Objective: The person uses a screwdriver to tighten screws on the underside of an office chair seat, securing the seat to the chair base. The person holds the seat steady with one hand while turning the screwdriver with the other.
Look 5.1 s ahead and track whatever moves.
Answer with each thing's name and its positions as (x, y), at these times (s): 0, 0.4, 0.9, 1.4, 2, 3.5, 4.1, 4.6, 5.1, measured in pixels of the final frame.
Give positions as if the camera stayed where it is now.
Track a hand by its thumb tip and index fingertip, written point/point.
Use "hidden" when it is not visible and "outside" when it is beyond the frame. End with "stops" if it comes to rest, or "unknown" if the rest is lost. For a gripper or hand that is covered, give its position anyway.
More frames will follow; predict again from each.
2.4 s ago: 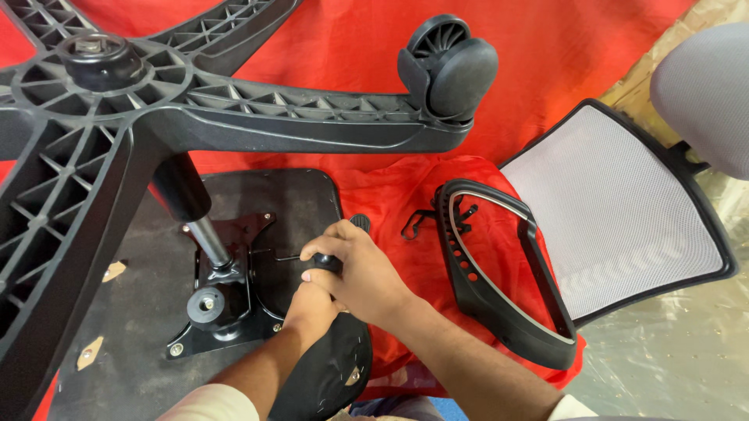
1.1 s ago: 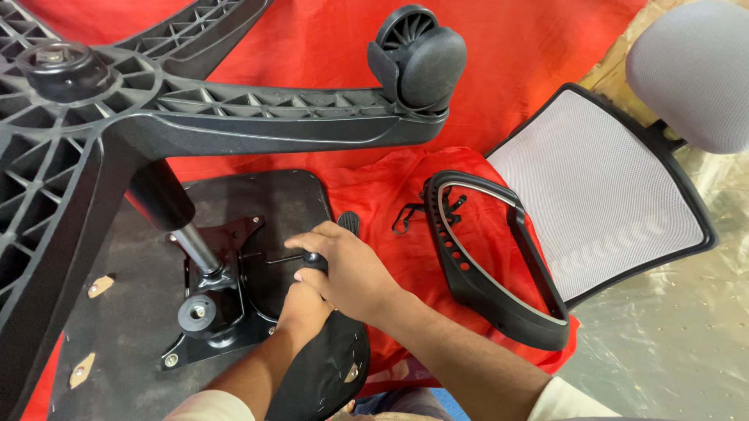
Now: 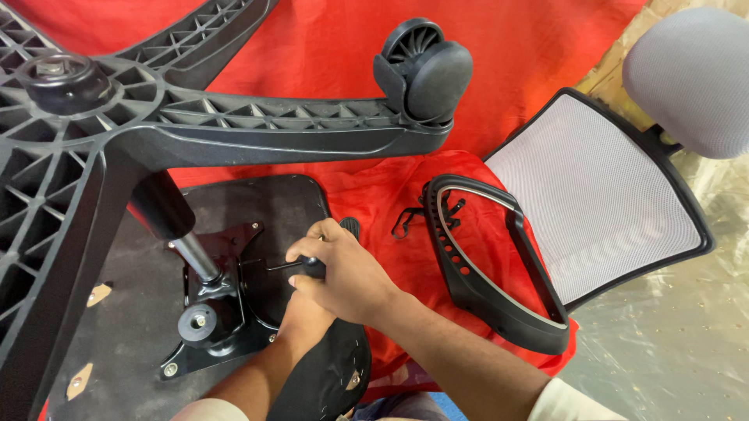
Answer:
black-handled screwdriver: (311, 268) (314, 262) (312, 267) (314, 269) (319, 266) (334, 259) (350, 248) (396, 264) (356, 259)
small metal screw: hidden hidden hidden hidden hidden (333, 301) (331, 289) (323, 273) (345, 265)
left hand: (341, 295)/(342, 287) (342, 309)/(338, 293) (339, 302)/(338, 293) (341, 302)/(340, 285) (339, 309)/(336, 299) (341, 304)/(337, 299) (340, 293)/(332, 294) (331, 269)/(331, 271) (341, 264)/(348, 263)
right hand: (298, 284)/(293, 260) (308, 276)/(292, 244) (305, 284)/(286, 254) (295, 287)/(294, 262) (305, 282)/(304, 260) (324, 270)/(325, 241) (346, 248)/(349, 221) (365, 213)/(369, 208) (343, 272)/(346, 264)

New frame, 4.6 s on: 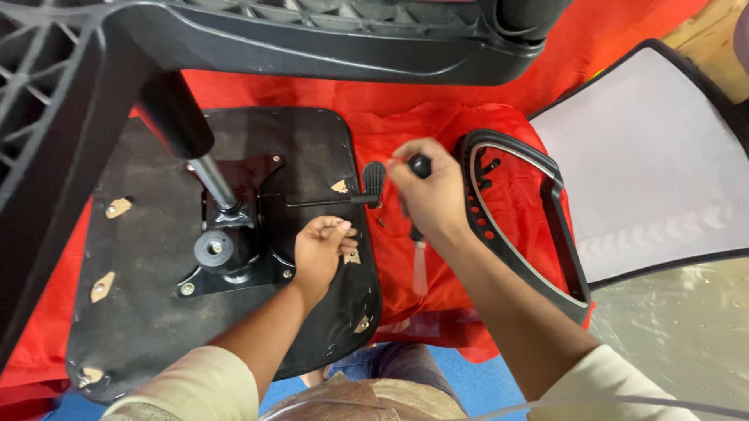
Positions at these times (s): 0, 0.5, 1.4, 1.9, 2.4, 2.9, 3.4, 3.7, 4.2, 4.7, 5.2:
black-handled screwdriver: (418, 225) (376, 215) (438, 251) (381, 217) (385, 244) (386, 258) (381, 269) (386, 276) (380, 290) (379, 307) (365, 301)
small metal screw: (339, 226) (362, 220) (397, 217) hidden hidden hidden hidden hidden (392, 220) stops
left hand: (347, 223)/(347, 226) (358, 219)/(366, 219) (345, 279)/(339, 258) (339, 307)/(333, 296) (366, 317)/(355, 308) (360, 311)/(355, 299) (352, 307)/(352, 298) (356, 310)/(355, 302) (360, 316)/(355, 308) (357, 322)/(348, 311) (355, 309)/(350, 302)
right hand: (393, 165)/(397, 162) (361, 226)/(364, 218) (396, 217)/(404, 216) (379, 195)/(381, 160) (377, 232)/(381, 193) (378, 254)/(377, 213) (374, 272)/(363, 233) (381, 279)/(365, 254) (375, 309)/(356, 278) (374, 325)/(357, 302) (359, 318)/(350, 280)

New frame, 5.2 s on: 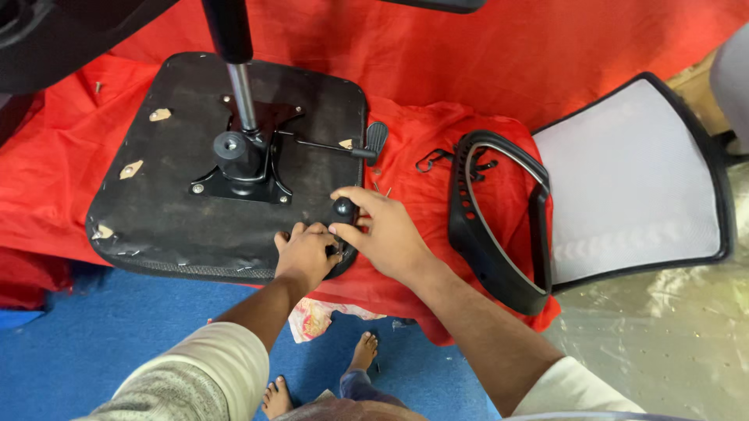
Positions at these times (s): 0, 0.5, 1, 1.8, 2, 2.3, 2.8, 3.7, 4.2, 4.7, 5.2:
black-handled screwdriver: (342, 218) (349, 212) (353, 220) (344, 226) (345, 226) (340, 230) (344, 216) (331, 229) (341, 225) (373, 216) (372, 210)
left hand: (338, 260)/(336, 254) (337, 260)/(337, 256) (336, 262)/(337, 255) (333, 265)/(335, 258) (332, 264)/(335, 259) (330, 269)/(332, 258) (318, 269)/(343, 252) (329, 274)/(344, 244) (335, 267)/(336, 260) (336, 244)/(339, 242) (334, 241)/(340, 238)
right hand: (333, 229)/(333, 197) (331, 214)/(342, 196) (348, 233)/(351, 211) (338, 232)/(327, 205) (329, 232)/(329, 205) (339, 240)/(323, 206) (336, 228)/(338, 185) (316, 236)/(310, 218) (328, 237)/(330, 207) (373, 212)/(383, 185) (375, 205)/(387, 178)

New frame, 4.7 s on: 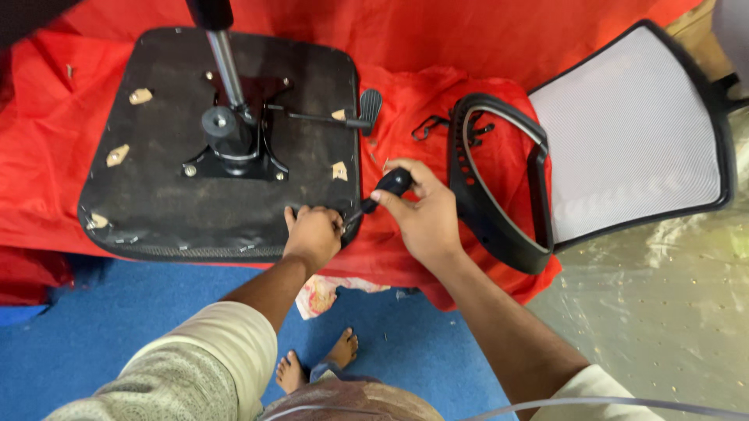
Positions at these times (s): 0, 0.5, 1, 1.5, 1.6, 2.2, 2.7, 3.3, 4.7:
black-handled screwdriver: (377, 199) (375, 193) (373, 194) (369, 193) (367, 188) (348, 193) (342, 215) (336, 223) (330, 215)
left hand: (336, 229)/(339, 227) (335, 226)/(340, 223) (332, 225)/(343, 221) (333, 230)/(344, 221) (333, 231)/(343, 222) (335, 233)/(341, 225) (339, 234)/(345, 222) (339, 236)/(346, 225) (328, 244)/(328, 249)
right hand: (378, 195)/(386, 167) (378, 188)/(390, 160) (369, 186)/(389, 171) (357, 182)/(391, 176) (356, 184)/(382, 169) (339, 210)/(327, 170) (322, 223)/(325, 209) (314, 236)/(318, 209) (315, 224)/(314, 205)

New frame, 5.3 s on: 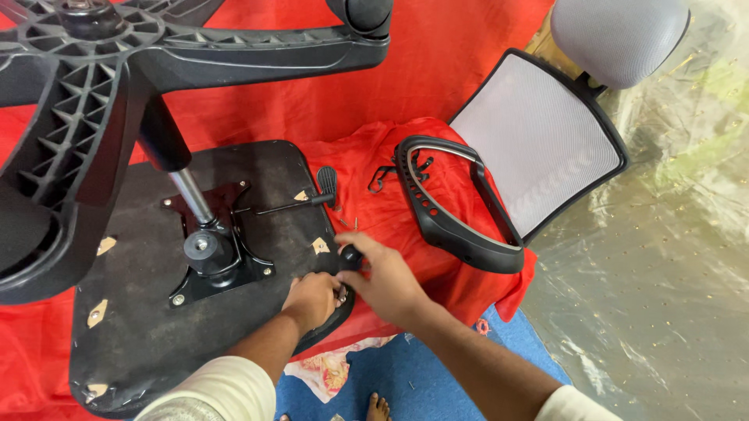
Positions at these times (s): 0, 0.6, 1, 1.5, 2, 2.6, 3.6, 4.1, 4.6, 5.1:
black-handled screwdriver: (348, 262) (375, 258) (375, 252) (372, 251) (369, 253) (367, 251) (352, 257) (328, 272) (323, 277) (332, 274)
left hand: (337, 298)/(338, 299) (339, 291)/(340, 291) (339, 284)/(341, 280) (337, 284)/(341, 280) (339, 285)/(343, 278) (339, 286)/(342, 280) (343, 293)/(343, 286) (336, 298)/(343, 293) (333, 321)/(344, 298) (332, 323)/(337, 300)
right hand: (341, 278)/(339, 242) (377, 256)/(388, 232) (379, 251)/(390, 227) (373, 251)/(382, 226) (368, 250)/(380, 229) (365, 240)/(377, 224) (351, 268)/(338, 242) (322, 289)/(313, 267) (317, 295)/(312, 269) (318, 288)/(313, 262)

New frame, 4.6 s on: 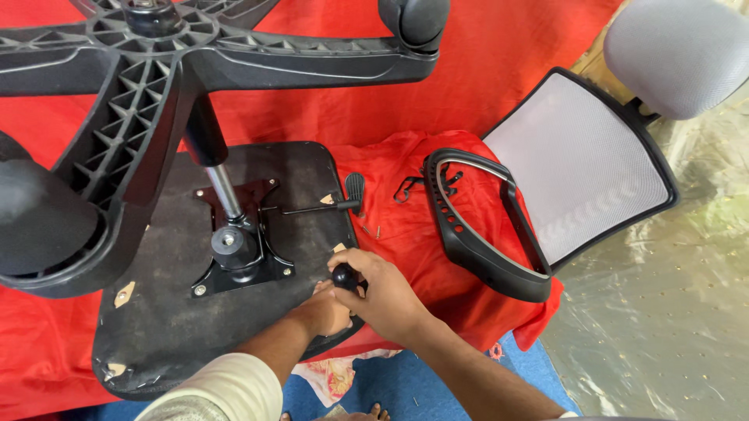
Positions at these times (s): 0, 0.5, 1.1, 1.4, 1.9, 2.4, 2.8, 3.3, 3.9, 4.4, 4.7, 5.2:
black-handled screwdriver: (345, 278) (355, 276) (355, 278) (356, 275) (358, 268) (368, 266) (372, 259) (383, 256) (387, 257) (389, 257) (384, 261) (369, 274)
left hand: (347, 321)/(360, 299) (346, 323)/(352, 301) (346, 322)/(355, 296) (349, 314)/(357, 298) (360, 294)/(363, 291) (367, 294)/(358, 286) (370, 284)/(378, 273) (373, 274)/(382, 261) (378, 276)/(381, 270) (381, 283)/(376, 274) (361, 303)/(363, 284) (355, 298)/(364, 288)
right hand: (338, 296)/(335, 270) (339, 289)/(336, 263) (335, 292)/(337, 269) (350, 290)/(336, 259) (348, 280)/(342, 250) (357, 277)/(352, 247) (370, 273)/(359, 243) (387, 260)/(378, 230) (386, 262)/(383, 231) (379, 265)/(383, 235) (381, 276)/(375, 237) (359, 282)/(346, 256)

